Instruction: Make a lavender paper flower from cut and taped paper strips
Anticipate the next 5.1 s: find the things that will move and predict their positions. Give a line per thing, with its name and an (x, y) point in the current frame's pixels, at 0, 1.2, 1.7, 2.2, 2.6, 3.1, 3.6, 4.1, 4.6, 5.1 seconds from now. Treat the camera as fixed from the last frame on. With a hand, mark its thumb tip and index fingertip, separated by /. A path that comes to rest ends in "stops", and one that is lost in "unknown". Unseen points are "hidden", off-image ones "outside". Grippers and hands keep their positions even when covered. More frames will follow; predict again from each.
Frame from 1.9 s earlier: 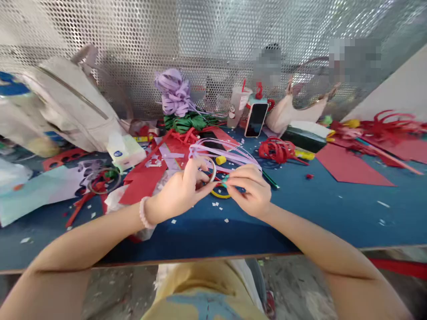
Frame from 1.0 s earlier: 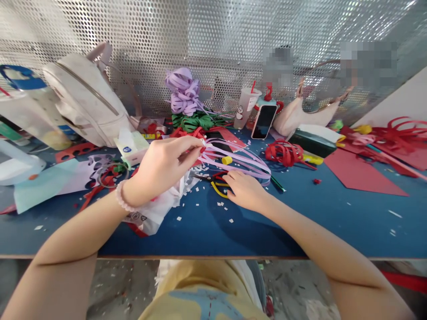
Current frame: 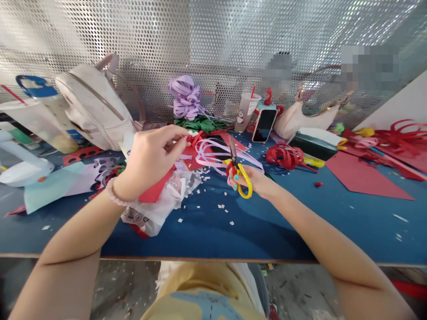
red and yellow handled scissors: (236, 167) (260, 169) (242, 184) (242, 191) stops
left hand: (183, 140)/(189, 139) (198, 155)/(201, 158) (211, 170)/(214, 172) (219, 181)/(221, 183) (218, 180)/(220, 183) (219, 181)/(221, 184) (219, 180)/(220, 183) (217, 179)/(220, 181) stops
right hand: (231, 179)/(232, 178) (261, 166)/(250, 188) (226, 191)/(235, 188) (226, 195)/(235, 191) (226, 195)/(236, 192) (226, 193)/(238, 192) (226, 190)/(241, 192) stops

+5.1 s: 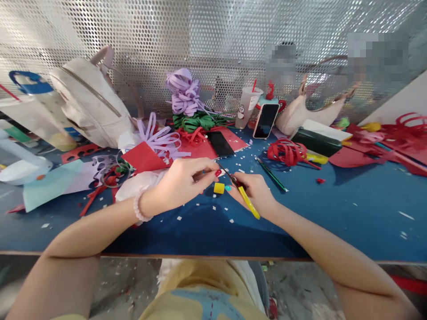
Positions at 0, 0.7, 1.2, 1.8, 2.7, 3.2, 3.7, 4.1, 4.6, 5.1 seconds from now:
red and yellow handled scissors: (240, 188) (243, 172) (234, 175) (231, 179) (229, 179) (240, 171) (239, 172) (239, 172) (239, 184) (239, 184)
lavender paper strip flower: (157, 140) (157, 140) (157, 140) (157, 140) (157, 140) (157, 140) (161, 146) (162, 136) (194, 165) (195, 167)
left hand: (214, 174)/(217, 177) (213, 185)/(220, 175) (209, 175)/(204, 179) (211, 174)/(212, 172) (204, 164)/(203, 165) (136, 121)/(133, 106) (156, 141)/(149, 121) (159, 134)/(158, 98) (184, 164)/(203, 136) (187, 168)/(205, 142)
right hand: (222, 187)/(242, 192) (231, 167)/(250, 175) (229, 174)/(241, 173) (227, 178)/(238, 176) (227, 180)/(236, 177) (240, 173)/(247, 172) (240, 173)/(245, 173) (239, 167)/(237, 165) (209, 134)/(204, 132) (217, 138)/(206, 140)

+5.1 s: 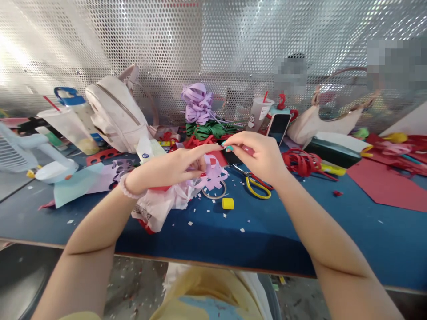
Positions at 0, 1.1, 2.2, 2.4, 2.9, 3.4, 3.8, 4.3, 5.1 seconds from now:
lavender paper strip flower: (211, 172) (209, 177) (211, 178) (210, 179) (211, 180) (213, 182) (214, 170) (217, 168) (215, 176)
left hand: (202, 173)/(221, 149) (211, 162)/(216, 163) (213, 163)/(218, 166) (213, 165)/(220, 166) (210, 165)/(219, 163) (211, 171)/(219, 166) (205, 156)/(206, 155) (217, 164)/(199, 171) (212, 171)/(201, 175)
right hand: (232, 146)/(222, 148) (225, 155)/(217, 156) (223, 161)/(224, 163) (224, 160)/(225, 164) (229, 172)/(230, 173) (227, 183)/(225, 183) (231, 165)/(234, 163) (231, 164)/(234, 163) (228, 166)/(228, 170)

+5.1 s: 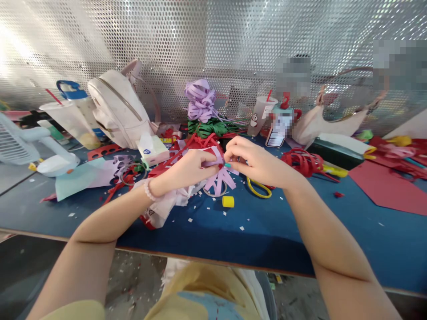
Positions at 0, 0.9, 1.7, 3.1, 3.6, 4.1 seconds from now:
red and yellow handled scissors: (256, 187) (256, 187) (256, 187) (258, 172) (261, 172) (257, 179)
thin roll of white tape: (215, 187) (215, 187) (226, 180) (220, 178) stops
lavender paper strip flower: (218, 172) (208, 164) (195, 159) stops
left hand: (214, 169)/(203, 172) (202, 161)/(192, 163) (224, 186)/(225, 183) (225, 169)/(225, 169) (226, 168)/(224, 167) (229, 171)/(227, 171)
right hand: (230, 163)/(230, 168) (231, 181)/(232, 182) (236, 183)/(234, 184) (261, 178)/(263, 173) (254, 185)/(250, 171) (251, 190)/(244, 179)

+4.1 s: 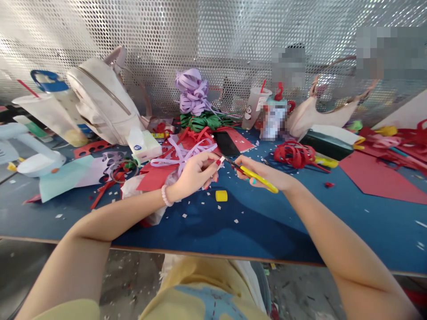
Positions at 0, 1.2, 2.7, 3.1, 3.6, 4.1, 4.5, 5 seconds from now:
red and yellow handled scissors: (248, 172) (248, 157) (231, 167) (231, 168) (229, 169) (239, 167) (252, 176) (254, 191)
thin roll of white tape: (211, 172) (222, 174) (222, 182) stops
left hand: (222, 165)/(219, 165) (224, 181)/(230, 165) (210, 156)/(211, 160) (211, 160)/(213, 159) (211, 160)/(210, 165) (207, 156)/(211, 158) (208, 154)/(213, 154) (218, 168)/(224, 170)
right hand: (244, 184)/(237, 173) (242, 161)/(251, 156) (232, 170)/(237, 165) (232, 170)/(237, 164) (230, 172)/(234, 165) (239, 169)/(244, 162) (252, 178)/(257, 176) (232, 170)/(229, 165)

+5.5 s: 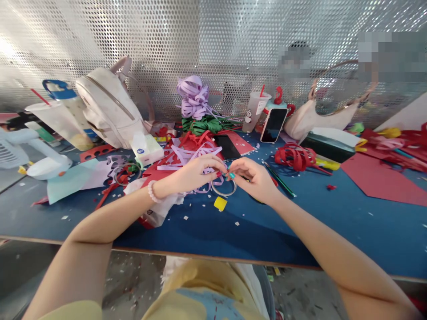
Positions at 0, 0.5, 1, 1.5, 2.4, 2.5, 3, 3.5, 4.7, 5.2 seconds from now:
lavender paper strip flower: (193, 160) (193, 160) (195, 164) (188, 162) (187, 162) (186, 162) (187, 164) (185, 159) (188, 168) (191, 164)
small yellow paper roll: (220, 204) (220, 204) (220, 204) (220, 204) (220, 204) (220, 204) (220, 204) (220, 204) (220, 204) (149, 245)
left hand: (218, 173)/(226, 176) (195, 160)/(198, 160) (186, 171)/(188, 157) (188, 165)/(190, 145) (188, 165)/(187, 144) (189, 167)/(187, 145) (192, 165)/(187, 148) (188, 166)/(191, 146) (190, 171)/(193, 151) (190, 165)/(190, 149)
right hand: (230, 177)/(229, 172) (230, 173)/(231, 175) (216, 174)/(214, 176) (202, 154)/(199, 155) (199, 157)/(199, 156) (198, 157)/(198, 156) (195, 161)/(193, 160) (197, 156)/(196, 154) (198, 170)/(198, 168) (141, 272)/(129, 251)

